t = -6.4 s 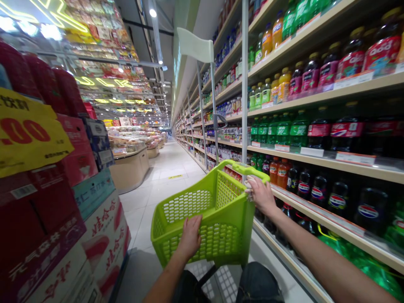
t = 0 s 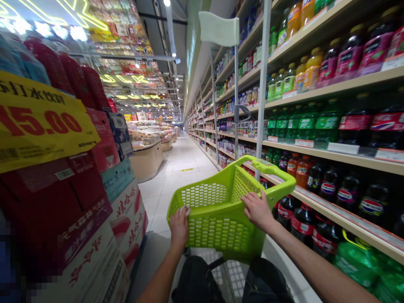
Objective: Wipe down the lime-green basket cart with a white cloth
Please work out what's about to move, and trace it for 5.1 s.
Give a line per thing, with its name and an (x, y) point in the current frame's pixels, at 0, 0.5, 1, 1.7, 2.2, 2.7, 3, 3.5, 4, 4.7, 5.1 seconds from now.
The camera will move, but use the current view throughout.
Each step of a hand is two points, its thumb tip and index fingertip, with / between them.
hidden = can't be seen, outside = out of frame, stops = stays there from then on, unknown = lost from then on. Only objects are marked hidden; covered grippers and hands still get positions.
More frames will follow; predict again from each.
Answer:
white cloth: (187, 211) (196, 211) (186, 210) (206, 210) (210, 208) (213, 207) (188, 209) (181, 210) (210, 211) (210, 208) (234, 200)
left hand: (186, 218)/(190, 208) (195, 216)/(198, 206) (184, 218)/(182, 206) (201, 215)/(204, 207) (201, 215)/(206, 205) (205, 215)/(210, 205) (187, 215)/(188, 207) (182, 214)/(184, 207) (210, 223)/(207, 203) (201, 231)/(200, 209) (206, 232)/(203, 209)
right hand: (246, 206)/(240, 199) (247, 205)/(241, 198) (249, 205)/(242, 198) (252, 205)/(245, 197) (251, 205)/(245, 197) (251, 205)/(244, 197) (250, 204)/(244, 197) (251, 204)/(245, 197) (211, 221)/(208, 206) (216, 212)/(210, 207) (243, 205)/(235, 199)

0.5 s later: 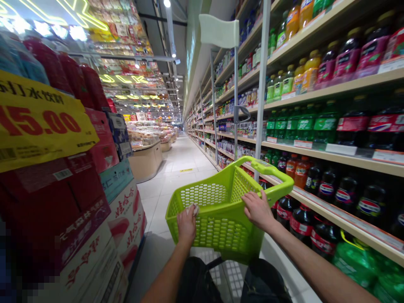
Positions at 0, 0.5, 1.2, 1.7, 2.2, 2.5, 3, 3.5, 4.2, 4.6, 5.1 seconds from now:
white cloth: (195, 210) (185, 210) (206, 210) (209, 208) (212, 207) (187, 209) (181, 210) (209, 211) (209, 208) (234, 200) (271, 180)
left hand: (195, 216)/(198, 206) (184, 217)/(182, 206) (200, 215)/(204, 207) (200, 215)/(205, 205) (204, 214)/(209, 205) (186, 215)/(188, 207) (181, 214)/(184, 207) (209, 223)/(206, 203) (201, 231)/(199, 209) (205, 232)/(202, 209) unknown
right hand: (247, 205)/(241, 198) (248, 205)/(242, 198) (252, 205)/(245, 197) (251, 205)/(244, 197) (250, 205)/(244, 197) (249, 204)/(244, 197) (250, 204)/(244, 197) (210, 221)/(207, 205) (215, 212)/(210, 207) (242, 205)/(234, 199) (279, 192)/(268, 185)

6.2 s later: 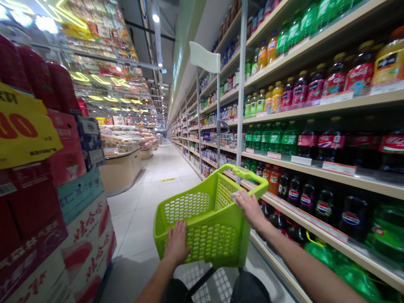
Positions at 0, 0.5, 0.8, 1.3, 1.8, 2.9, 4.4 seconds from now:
white cloth: (235, 197) (223, 205) (229, 202) (191, 219) (173, 231) (250, 188) (216, 208)
left hand: (186, 249)/(185, 222) (187, 249)/(186, 222) (178, 250)/(177, 225) (157, 262)/(156, 237) (158, 256)/(156, 233) (182, 248)/(184, 222) (193, 253)/(195, 227)
right hand: (248, 205)/(236, 197) (233, 211)/(223, 204) (235, 211)/(225, 202) (197, 225)/(190, 220) (181, 234)/(175, 230) (257, 195)/(248, 188) (228, 219)/(218, 211)

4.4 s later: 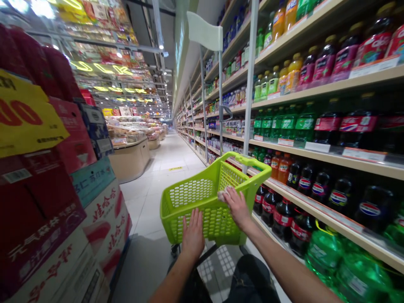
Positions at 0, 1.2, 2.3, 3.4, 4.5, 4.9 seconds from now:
white cloth: (222, 195) (180, 240) (196, 220) (226, 217) (258, 170) (254, 173)
left hand: (198, 236)/(201, 213) (176, 233)/(189, 236) (183, 241)/(185, 228) (213, 232)/(216, 216) (204, 219)/(202, 201) (199, 227)/(200, 204)
right hand: (234, 206)/(224, 198) (181, 256)/(173, 235) (199, 225)/(194, 217) (230, 220)/(222, 214) (262, 176)/(256, 168) (258, 177)/(251, 172)

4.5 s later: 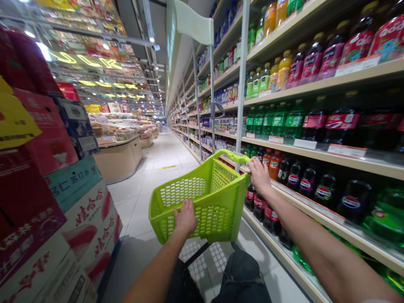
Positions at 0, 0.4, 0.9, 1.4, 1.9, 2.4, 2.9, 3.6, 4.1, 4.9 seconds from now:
white cloth: (248, 167) (245, 170) (241, 171) (229, 181) (230, 183) (232, 184) (226, 190) (193, 210) (204, 203) (192, 209)
lime-green basket cart: (199, 199) (199, 202) (201, 205) (201, 205) (202, 204) (203, 205) (205, 203) (206, 200) (204, 201) (206, 204)
left hand: (195, 218)/(193, 199) (189, 226)/(190, 203) (188, 230)/(189, 203) (186, 231)/(186, 205) (180, 231)/(181, 206) (173, 235)/(174, 209) (176, 235)/(176, 209) (180, 218)/(178, 205) (203, 203)/(201, 198) (182, 221)/(192, 207)
right hand: (252, 173)/(247, 165) (249, 174)/(242, 169) (242, 176)/(235, 171) (232, 186)/(224, 180) (233, 187)/(225, 181) (236, 187)/(229, 181) (231, 191)/(222, 185) (198, 215)/(195, 196) (208, 216)/(205, 199) (210, 216)/(206, 198)

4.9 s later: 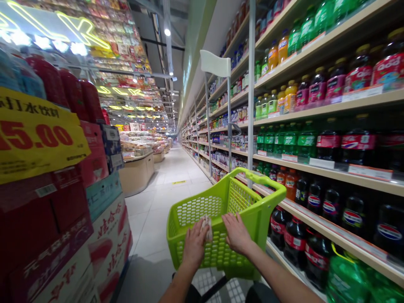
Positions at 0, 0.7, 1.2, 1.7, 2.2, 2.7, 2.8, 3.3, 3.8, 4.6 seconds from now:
white cloth: (208, 228) (178, 236) (186, 234) (199, 234) (206, 232) (214, 229) (198, 235) (208, 231) (212, 230) (188, 236)
left hand: (198, 240)/(208, 226) (179, 236)/(182, 228) (183, 237)/(187, 227) (196, 236)/(200, 225) (202, 235)/(206, 225) (209, 235)/(213, 224) (195, 238)/(199, 227) (204, 237)/(208, 226) (207, 235)/(211, 225) (186, 234)/(188, 228)

